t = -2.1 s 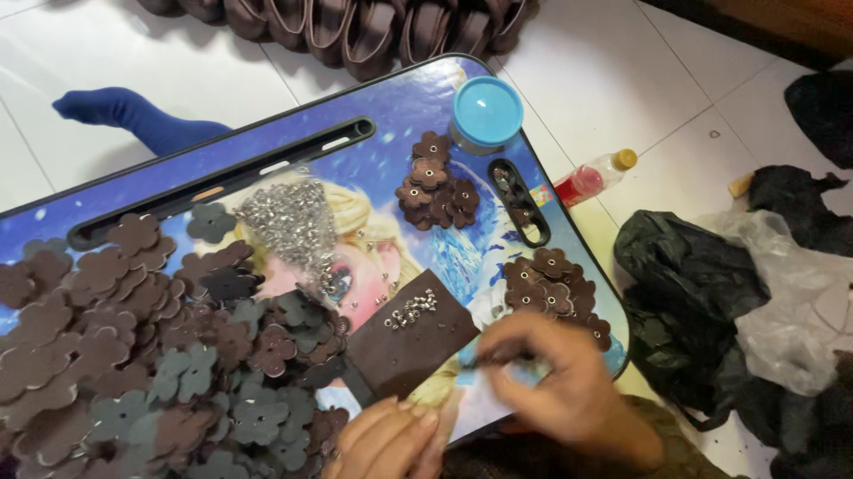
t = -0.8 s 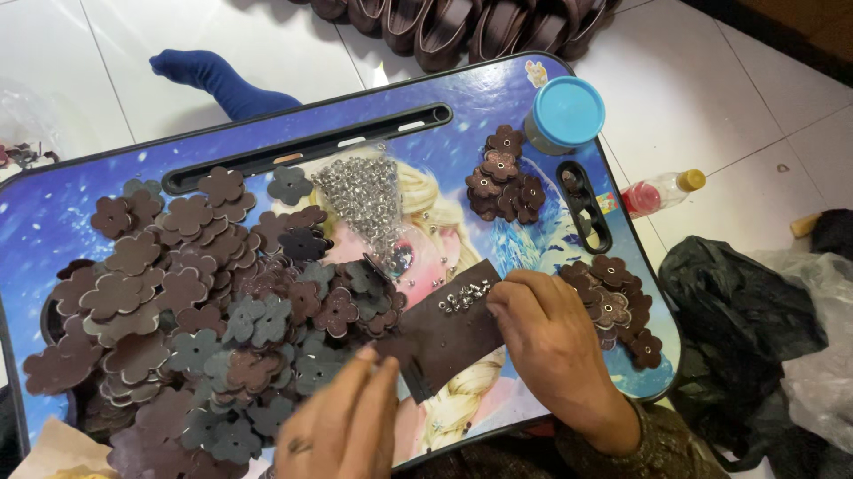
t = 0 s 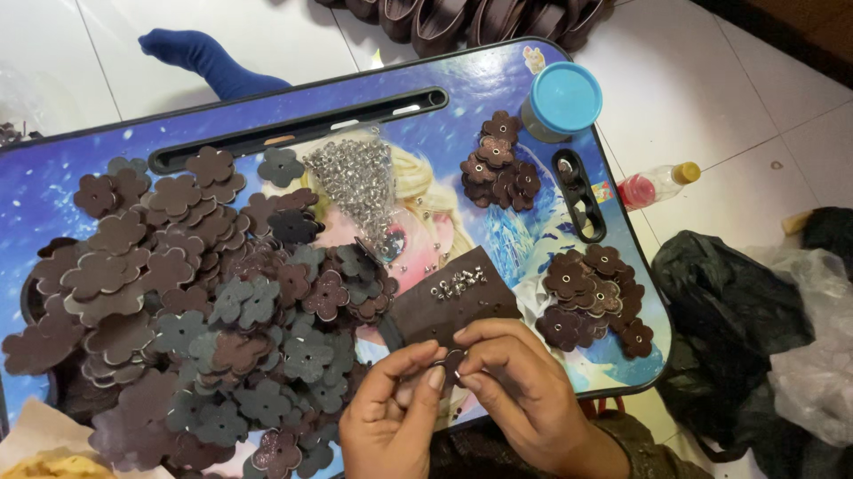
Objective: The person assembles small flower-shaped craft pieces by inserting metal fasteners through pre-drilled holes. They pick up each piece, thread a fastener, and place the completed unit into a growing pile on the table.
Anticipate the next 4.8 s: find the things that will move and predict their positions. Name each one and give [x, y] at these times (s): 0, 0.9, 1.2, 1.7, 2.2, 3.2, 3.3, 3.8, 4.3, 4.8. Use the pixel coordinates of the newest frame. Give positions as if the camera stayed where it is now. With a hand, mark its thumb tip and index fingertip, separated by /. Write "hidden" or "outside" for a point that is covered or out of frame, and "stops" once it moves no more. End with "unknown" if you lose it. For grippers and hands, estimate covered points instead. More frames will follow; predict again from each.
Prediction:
brown leather flower piece: [452, 365] [454, 372] [460, 365] [456, 367] [454, 375] [456, 362] [456, 362] [458, 356] [526, 202] [526, 207]
left hand: [435, 377]/[427, 348] [436, 381]/[427, 348] [443, 382]/[391, 319] [453, 378]/[386, 311] [450, 385]/[396, 313] [443, 375]/[401, 323] [442, 377]/[400, 327] [444, 374]/[404, 332] [366, 333]/[361, 303] [400, 365]/[409, 337]
right hand: [472, 376]/[471, 367] [474, 381]/[476, 370] [472, 373]/[485, 337] [493, 365]/[481, 321] [484, 379]/[472, 330] [464, 373]/[464, 318] [461, 374]/[458, 322] [461, 366]/[451, 318] [526, 237]/[529, 200] [484, 289]/[489, 276]

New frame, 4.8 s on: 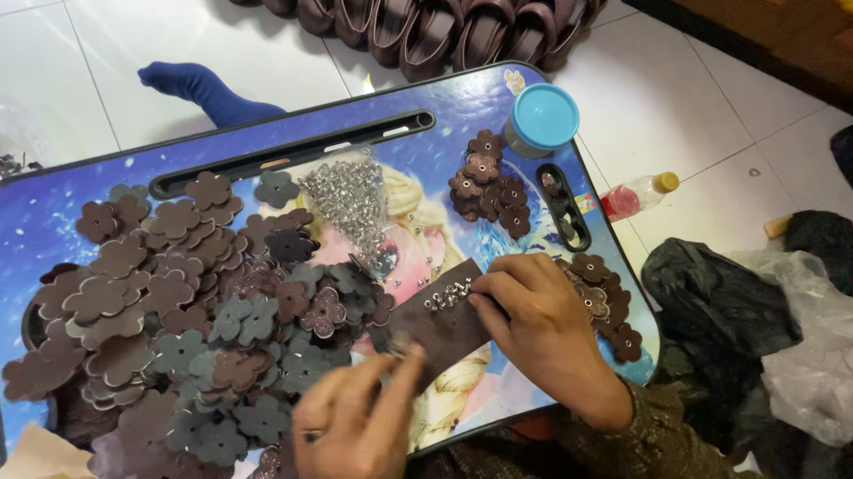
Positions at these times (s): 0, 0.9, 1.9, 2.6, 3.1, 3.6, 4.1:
brown leather flower piece: [404, 347] [438, 369] [457, 386] [451, 384] [451, 398] [462, 402] [432, 431]
left hand: [398, 380]/[406, 351] [429, 395]/[420, 387] [449, 407]/[447, 385] [450, 399]/[422, 353] [451, 407]/[420, 366] [453, 411]/[445, 395] [431, 441]/[409, 414]
right hand: [478, 302]/[482, 288] [480, 345]/[483, 330] [477, 395]/[476, 381] [475, 396]/[466, 357] [464, 413]/[458, 394] [476, 406]/[474, 391] [463, 427]/[464, 412]

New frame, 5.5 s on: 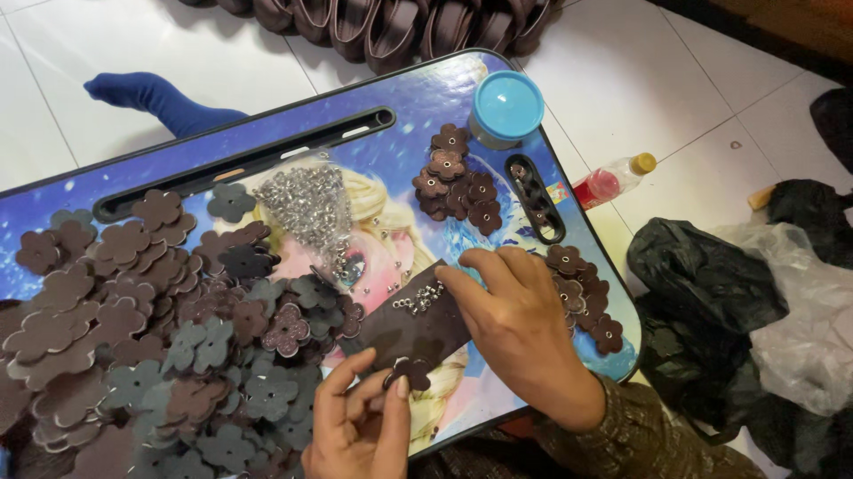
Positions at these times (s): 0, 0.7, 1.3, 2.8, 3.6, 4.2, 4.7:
brown leather flower piece: [411, 370] [419, 365] [412, 367] [421, 389] [437, 422] [458, 408] [553, 289]
left hand: [403, 382]/[375, 356] [412, 381]/[385, 347] [413, 380]/[392, 345] [436, 395]/[394, 341] [434, 429]/[408, 387] [433, 415]/[416, 387] [340, 357]/[331, 341]
right hand: [460, 296]/[445, 272] [461, 319]/[460, 305] [438, 376]/[433, 358] [452, 375]/[443, 372] [465, 415]/[457, 397] [484, 406]/[481, 387] [562, 307]/[583, 268]

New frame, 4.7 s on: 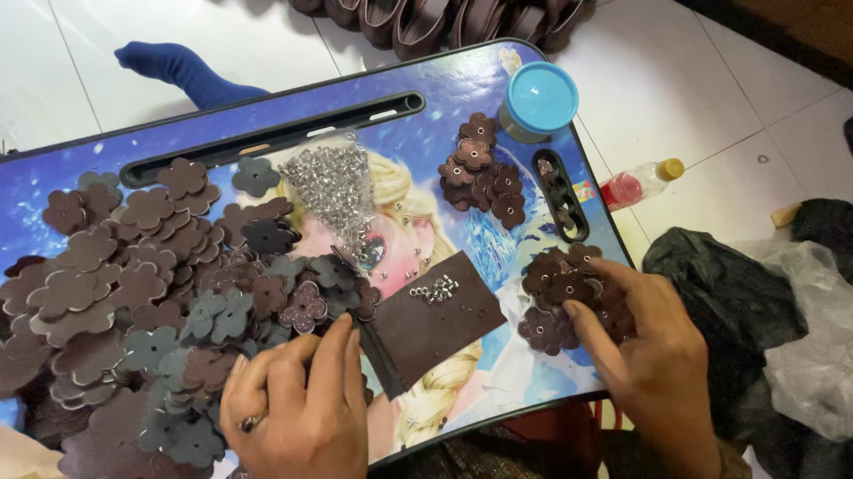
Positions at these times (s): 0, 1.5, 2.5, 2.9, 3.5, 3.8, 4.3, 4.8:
brown leather flower piece: hidden [385, 300] [432, 354] [440, 348] [458, 360] [446, 367] [446, 383] [487, 314]
left hand: [350, 342]/[343, 324] [372, 324]/[364, 309] [427, 367]/[422, 335] [434, 373]/[430, 341] [449, 378]/[442, 358] [437, 373]/[421, 335] [453, 390]/[435, 339] [453, 385]/[421, 328]
right hand: [577, 309]/[602, 271] [470, 306]/[466, 288] [457, 365]/[460, 346] [453, 364]/[456, 346] [466, 366]/[465, 342] [471, 370]/[461, 334] [466, 388]/[451, 347] [479, 343]/[468, 297]

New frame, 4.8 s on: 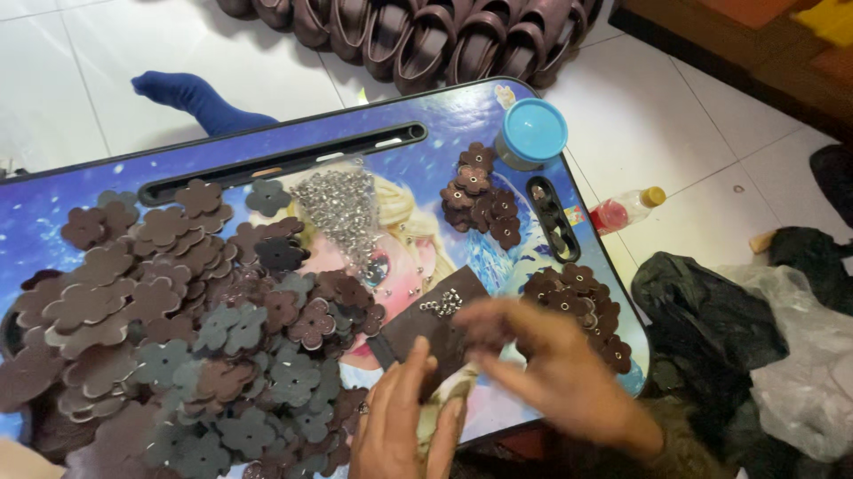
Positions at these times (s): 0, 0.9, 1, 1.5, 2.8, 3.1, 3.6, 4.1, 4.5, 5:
brown leather flower piece: [485, 333] [471, 235] stops
brown leather flower piece: hidden hidden hidden [391, 351] [428, 362] [432, 360] [434, 359] [429, 367] [436, 366] [439, 367]
left hand: [450, 406]/[420, 348] [359, 293]/[326, 262] [359, 294]/[331, 266] [383, 366]/[375, 347] [419, 377]/[394, 332] [420, 375]/[397, 332] [422, 376]/[400, 332] [424, 376]/[401, 332] [428, 382]/[413, 341] [435, 385]/[402, 335]
right hand: [477, 362]/[466, 317] [452, 323]/[450, 303] [454, 326]/[453, 308] [473, 328]/[471, 313] [477, 323]/[478, 313] [469, 335]/[467, 321] [460, 345]/[463, 333] [441, 374]/[441, 356] [448, 375]/[444, 353] [453, 382]/[446, 351]

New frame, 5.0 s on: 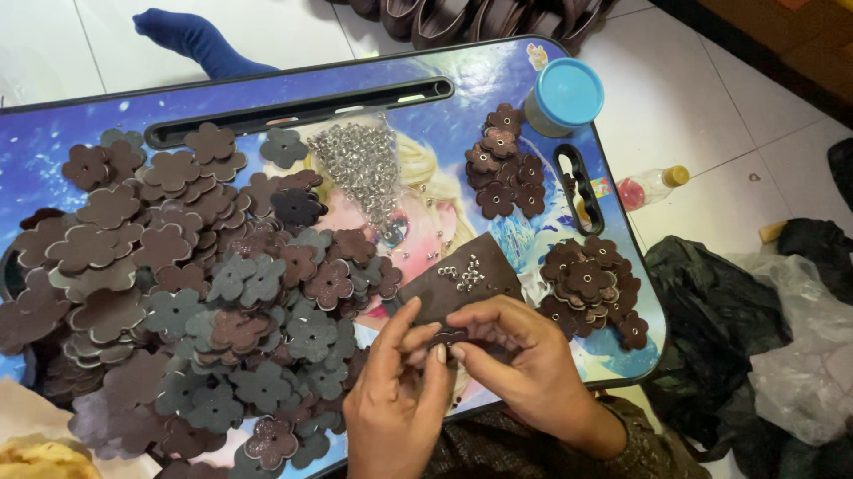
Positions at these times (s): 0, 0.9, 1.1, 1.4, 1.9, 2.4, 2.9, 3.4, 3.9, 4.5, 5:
brown leather flower piece: [448, 335] [510, 276] [522, 207] stops
brown leather flower piece: hidden hidden hidden hidden hidden [437, 340] [438, 336] [442, 333] [443, 337] [432, 360] [540, 328]
left hand: [442, 353]/[411, 303] [448, 372]/[424, 327] [422, 362]/[409, 329] [367, 359]/[358, 335] [346, 300]/[329, 287] [428, 364]/[423, 343] [427, 355]/[404, 306] [430, 354]/[411, 310] [429, 353]/[407, 303] [430, 372]/[404, 318] [429, 384]/[390, 333]
right hand: [460, 352]/[454, 321] [499, 305]/[499, 258] [526, 233]/[541, 188] [494, 284]/[495, 268] [487, 282]/[491, 272] [480, 345]/[480, 339] [461, 352]/[460, 340] [455, 349]/[458, 333] [457, 348]/[462, 321] [448, 367]/[443, 332] [552, 347]/[550, 325]

